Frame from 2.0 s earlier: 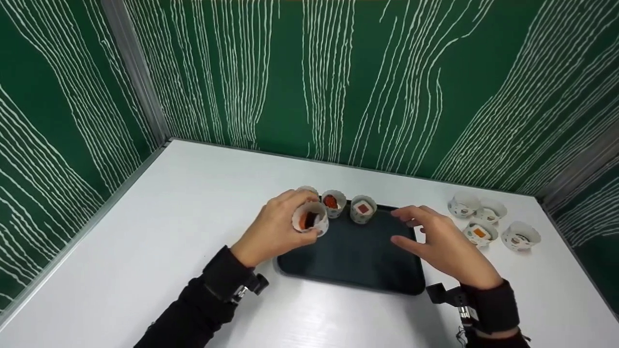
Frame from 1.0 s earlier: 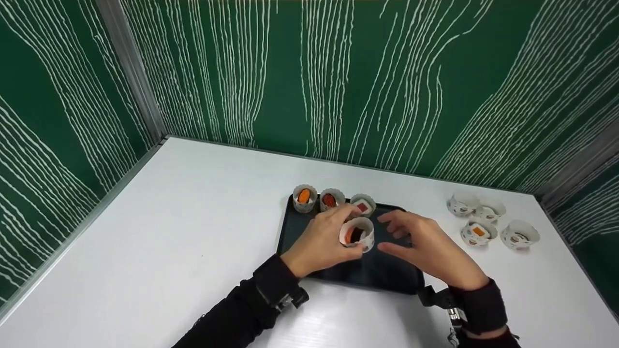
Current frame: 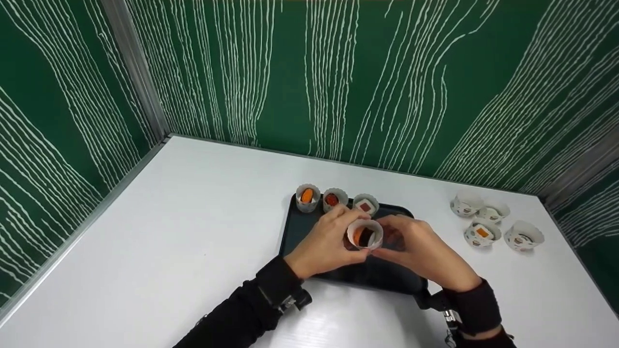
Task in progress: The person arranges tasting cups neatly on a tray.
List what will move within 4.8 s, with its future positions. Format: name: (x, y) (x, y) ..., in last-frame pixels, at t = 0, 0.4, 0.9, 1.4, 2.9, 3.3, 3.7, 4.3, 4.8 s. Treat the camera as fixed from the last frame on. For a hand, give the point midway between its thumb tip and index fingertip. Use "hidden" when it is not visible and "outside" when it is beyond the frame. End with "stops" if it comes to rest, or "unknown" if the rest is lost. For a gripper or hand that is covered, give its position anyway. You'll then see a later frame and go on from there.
paper cup with black-banded orange sushi: (365, 235) (370, 234) (373, 234) (375, 233) (387, 238) (387, 240) (386, 237) (403, 221) (395, 212)
right hand: (383, 239) (385, 237) (386, 237) (385, 236) (385, 236) (385, 239) (389, 236) (408, 218) (401, 209)

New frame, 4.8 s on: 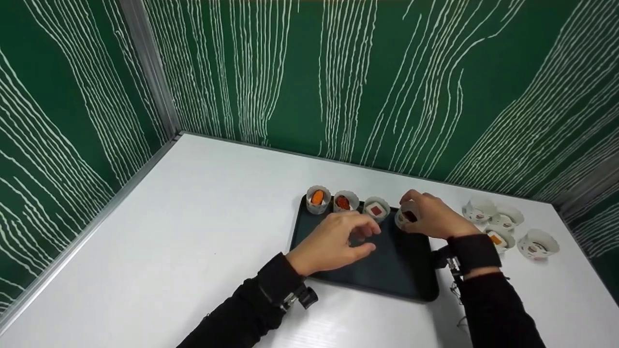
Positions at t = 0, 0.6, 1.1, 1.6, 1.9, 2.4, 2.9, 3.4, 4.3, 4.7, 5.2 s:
right hand: (412, 213) (408, 214) (411, 210) (423, 208) (436, 214) (470, 219) (501, 227) (509, 231) (505, 235) (498, 235) (487, 220)

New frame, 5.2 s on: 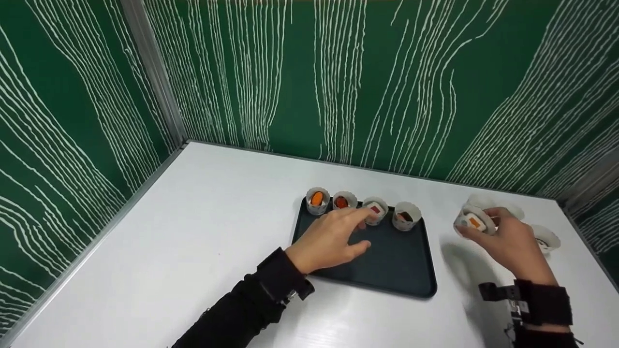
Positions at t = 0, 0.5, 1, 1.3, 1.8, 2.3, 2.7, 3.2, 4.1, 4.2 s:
paper cup with orange-centered square sushi: (475, 222) (451, 222) (427, 228) (415, 232) (404, 233) (383, 234) (373, 241) (367, 251) (327, 241) (323, 238)
left hand: (385, 229) (397, 227) (403, 228) (405, 229) (400, 229) (394, 232) (396, 240) (390, 252) (348, 243) (344, 240)
right hand: (484, 217) (456, 218) (433, 223) (421, 229) (411, 232) (404, 236) (402, 246) (394, 258) stops

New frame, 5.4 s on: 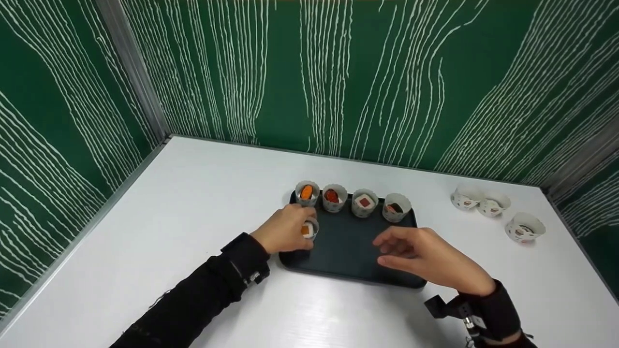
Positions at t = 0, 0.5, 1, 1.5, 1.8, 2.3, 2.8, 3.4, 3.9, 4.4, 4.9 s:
paper cup with red-dotted white sushi: (466, 197) (466, 197) (466, 197) (466, 197) (466, 197) (466, 197) (461, 192) (456, 202) (451, 209) (453, 215) (456, 221)
left hand: (326, 231) (326, 226) (328, 219) (334, 224) (335, 224) (337, 223) (335, 222) (334, 226) (335, 227) (336, 228) (339, 223)
right hand: (388, 254) (390, 252) (405, 242) (448, 211) (466, 190) (472, 185) (466, 195) (469, 197) (461, 207) (460, 213) (460, 216)

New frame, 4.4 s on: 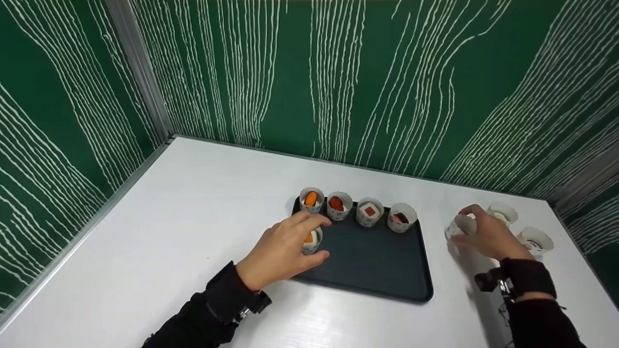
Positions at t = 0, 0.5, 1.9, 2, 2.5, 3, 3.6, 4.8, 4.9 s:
paper cup with red-dotted white sushi: (461, 228) (466, 235) (422, 245) (420, 246) (399, 256) (387, 257) (383, 254) (368, 262) (368, 263)
left hand: (342, 238) (345, 233) (369, 239) (375, 242) (388, 257) (383, 253) (383, 249) (389, 260) (388, 261)
right hand: (467, 225) (467, 229) (423, 237) (421, 238) (398, 248) (393, 251) (395, 248) (395, 266) (395, 267)

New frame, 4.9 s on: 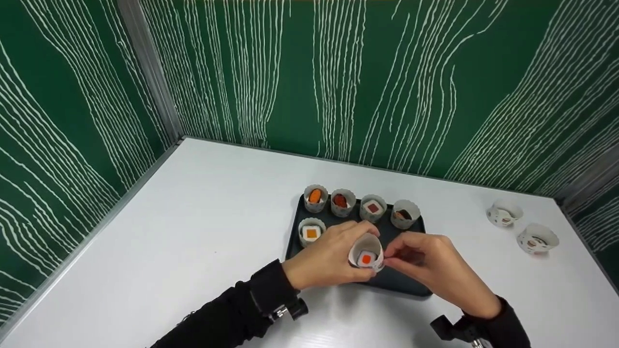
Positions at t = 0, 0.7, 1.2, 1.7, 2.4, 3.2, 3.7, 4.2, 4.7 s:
paper cup with red-dotted white sushi: (367, 253) (366, 253) (355, 241) (351, 237) (346, 236) stops
left hand: (389, 254) (387, 255) (375, 243) (368, 236) (362, 235) (360, 237) (364, 237) (369, 225) (354, 211)
right hand: (395, 260) (399, 259) (403, 258) (404, 257) (405, 257) (404, 258) (404, 258) (405, 258) (416, 250)

